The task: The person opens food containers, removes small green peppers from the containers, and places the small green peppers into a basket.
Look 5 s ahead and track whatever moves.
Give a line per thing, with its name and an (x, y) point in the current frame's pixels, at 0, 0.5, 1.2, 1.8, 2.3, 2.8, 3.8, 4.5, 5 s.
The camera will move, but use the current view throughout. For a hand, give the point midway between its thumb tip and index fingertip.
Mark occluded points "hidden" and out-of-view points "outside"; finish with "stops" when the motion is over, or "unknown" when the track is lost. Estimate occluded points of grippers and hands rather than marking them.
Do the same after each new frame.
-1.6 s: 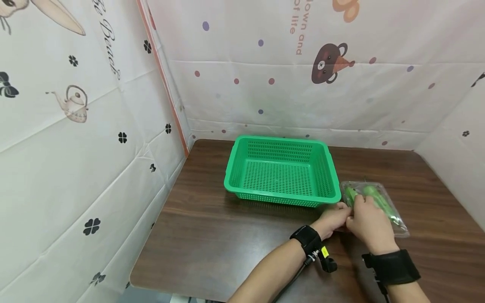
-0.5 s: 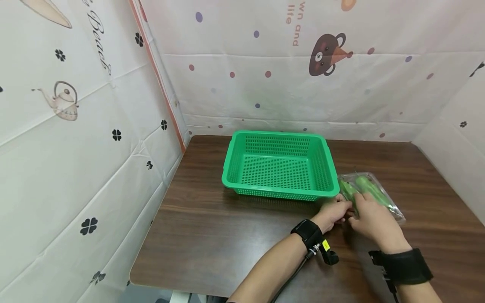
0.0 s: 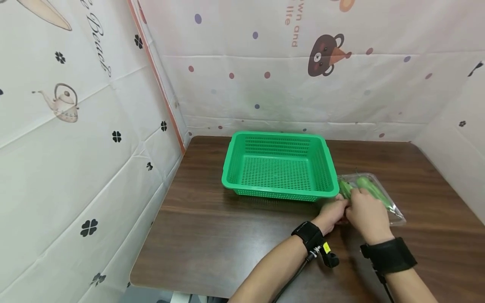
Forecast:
right hand: (358, 207) (356, 200) (362, 210) (366, 212) (364, 212) (369, 212) (373, 208) (372, 201) (375, 199)

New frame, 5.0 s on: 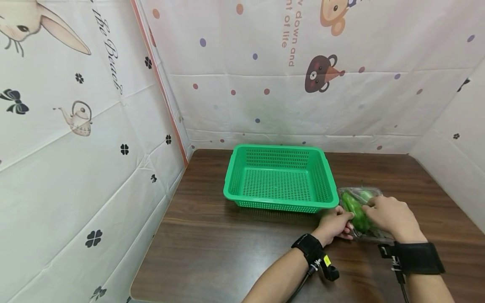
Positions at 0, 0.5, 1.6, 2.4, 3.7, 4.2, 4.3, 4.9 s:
right hand: (372, 208) (374, 207) (380, 203) (386, 202) (401, 199) (405, 201) (406, 201) (414, 205)

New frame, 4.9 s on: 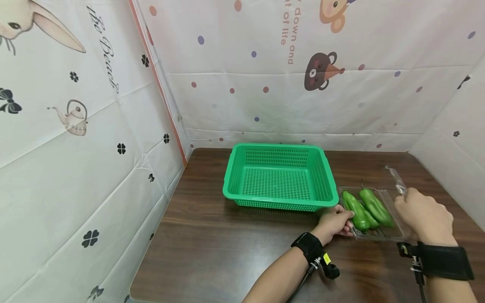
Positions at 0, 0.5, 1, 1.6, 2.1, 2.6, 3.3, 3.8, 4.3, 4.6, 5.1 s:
right hand: (414, 204) (418, 204) (423, 203) (428, 202) (431, 201) (432, 202) (433, 203) (435, 205) stops

